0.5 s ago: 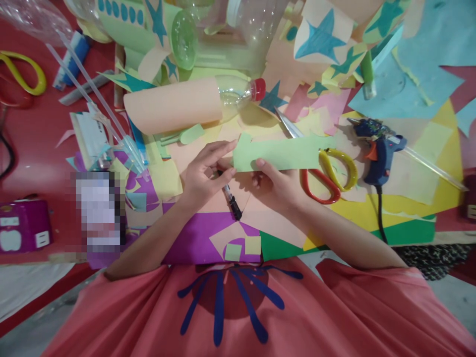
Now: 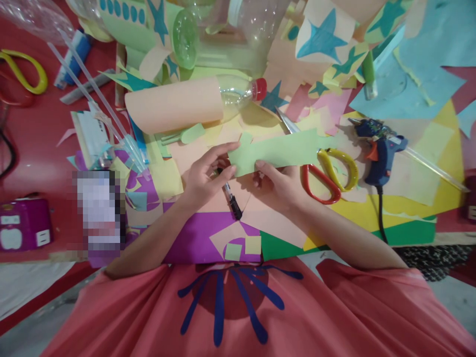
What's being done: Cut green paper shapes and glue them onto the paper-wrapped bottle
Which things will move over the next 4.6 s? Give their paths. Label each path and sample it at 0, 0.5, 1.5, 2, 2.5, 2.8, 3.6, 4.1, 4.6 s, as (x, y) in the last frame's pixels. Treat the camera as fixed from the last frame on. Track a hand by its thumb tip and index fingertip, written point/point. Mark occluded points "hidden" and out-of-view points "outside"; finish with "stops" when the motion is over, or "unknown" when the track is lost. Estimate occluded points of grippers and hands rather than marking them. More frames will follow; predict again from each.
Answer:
light green paper strip: (274, 152) (266, 133) (248, 138) (230, 130) (233, 132) (234, 131) (244, 134) (251, 140) (252, 144)
scissors with red and yellow handles: (315, 161) (315, 161) (315, 161) (315, 161) (313, 152) (312, 154) (327, 184) (315, 186) (310, 186)
left hand: (238, 170)/(239, 146) (239, 171)/(228, 154) (241, 176)/(249, 166) (235, 167)/(238, 152) (235, 171)/(239, 152) (236, 173)/(239, 151) (239, 178)/(244, 152) (245, 186)/(252, 157) (243, 186)/(252, 158)
right hand: (252, 159)/(262, 177) (257, 158)/(261, 161) (262, 147)/(269, 153) (267, 168)/(268, 187) (315, 173)/(318, 146) (315, 167)/(316, 153) (317, 196)/(317, 180) (305, 202)/(304, 181) (301, 201)/(299, 182)

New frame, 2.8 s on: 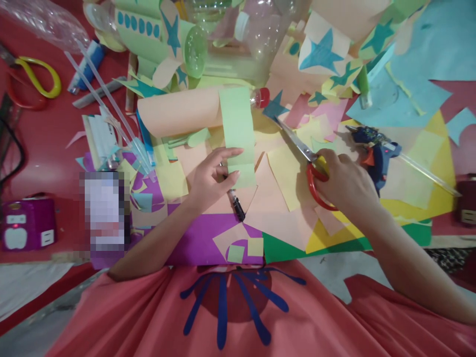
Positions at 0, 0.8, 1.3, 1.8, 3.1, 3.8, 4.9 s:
light green paper strip: (239, 136) (248, 138) (255, 144) (255, 148) (256, 144) (256, 142) (250, 137)
scissors with red and yellow handles: (312, 159) (327, 187) (316, 189) (311, 188) (313, 190) (311, 192) (311, 170)
left hand: (240, 176)/(243, 155) (243, 180)/(248, 156) (248, 188)/(255, 160) (247, 188)/(255, 161) (245, 189)/(255, 161) (244, 189)/(256, 162) (246, 184)/(257, 164)
right hand: (315, 171)/(315, 157) (317, 198)/(317, 184) (306, 203)/(305, 184) (303, 203)/(300, 185) (301, 199)/(301, 186) (301, 201)/(298, 186) (309, 174)/(305, 169)

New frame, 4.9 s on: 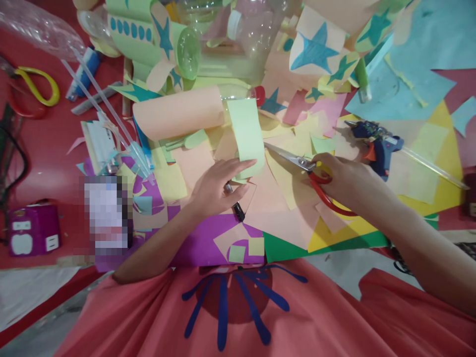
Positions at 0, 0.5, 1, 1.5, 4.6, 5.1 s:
light green paper strip: (248, 137) (256, 145) (270, 148) (281, 148) (283, 156) (285, 156)
scissors with red and yellow handles: (311, 168) (322, 164) stops
peach paper-wrapped bottle with red cap: (198, 109) (198, 109) (198, 109) (197, 109) (191, 150) (192, 150)
left hand: (245, 184)/(256, 164) (251, 192)/(259, 173) (234, 160)/(234, 129) (163, 132)/(134, 101) (120, 140)/(142, 126) (118, 143)/(129, 122)
right hand: (309, 172)/(305, 166) (271, 163)/(271, 150) (274, 153)/(279, 131) (279, 149)/(285, 151) (264, 174)/(266, 148) (265, 174)/(270, 147)

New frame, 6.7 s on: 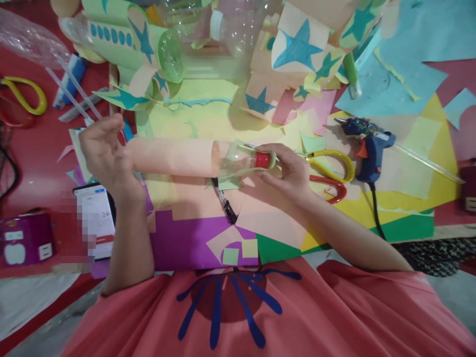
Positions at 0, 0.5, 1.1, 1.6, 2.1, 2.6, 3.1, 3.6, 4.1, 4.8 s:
light green paper strip: (273, 159) (272, 158) (267, 159) (267, 158) (266, 161) (265, 158) (267, 159) (261, 168) (260, 173) (264, 169)
left hand: (127, 160)/(117, 125) (229, 179)/(236, 137) (239, 174)/(238, 149) (240, 174)/(237, 150) (235, 172)/(233, 152) (229, 172)/(231, 149) (229, 173)/(231, 150) (227, 172)/(231, 151) (231, 172)/(234, 156) (229, 173)/(236, 154)
right hand: (251, 172)/(249, 154) (251, 172)/(249, 152) (248, 174)/(245, 153) (249, 175)/(246, 152) (272, 159)/(266, 155) (258, 171)/(253, 153) (266, 157)/(266, 165) (259, 158)/(262, 181) (248, 166)/(262, 176) (262, 152)/(260, 160)

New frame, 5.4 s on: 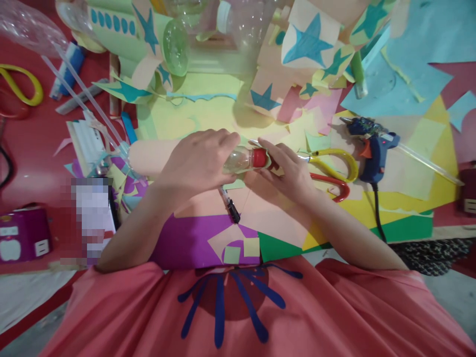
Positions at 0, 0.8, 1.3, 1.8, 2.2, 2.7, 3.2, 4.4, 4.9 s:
right hand: (254, 168)/(253, 149) (261, 167)/(266, 180) (261, 161)/(264, 173) (258, 159)/(262, 168) (261, 161)/(264, 175) (262, 153)/(256, 157) (266, 155)/(256, 158) (259, 155)/(258, 158) (265, 153)/(264, 175)

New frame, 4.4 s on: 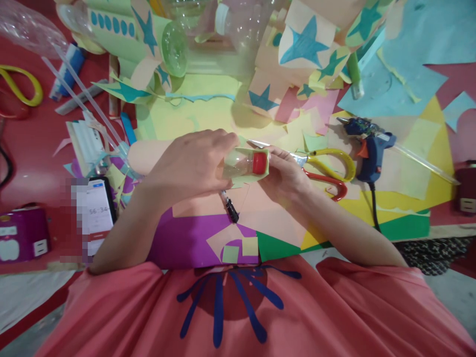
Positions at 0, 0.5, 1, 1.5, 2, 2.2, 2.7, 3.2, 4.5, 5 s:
light green paper strip: (267, 167) (264, 169) (261, 177) (259, 177) (264, 150) (263, 149) (253, 159) (244, 169) stops
peach paper-wrapped bottle with red cap: (196, 160) (195, 159) (199, 160) (200, 162) (167, 117) (176, 100) stops
black pen: (228, 203) (228, 203) (228, 203) (228, 203) (228, 203) (228, 203) (228, 203) (216, 191) (285, 175) (283, 175)
left hand: (227, 170)/(232, 153) (229, 171)/(234, 151) (234, 168)/(242, 152) (235, 169)/(242, 152) (214, 140)/(218, 103) (214, 128)/(222, 91) (220, 167)/(223, 165) (213, 190)/(217, 182) (240, 186)/(243, 158) (238, 187)/(240, 158)
right hand: (257, 155)/(257, 158) (263, 152)/(262, 174) unknown

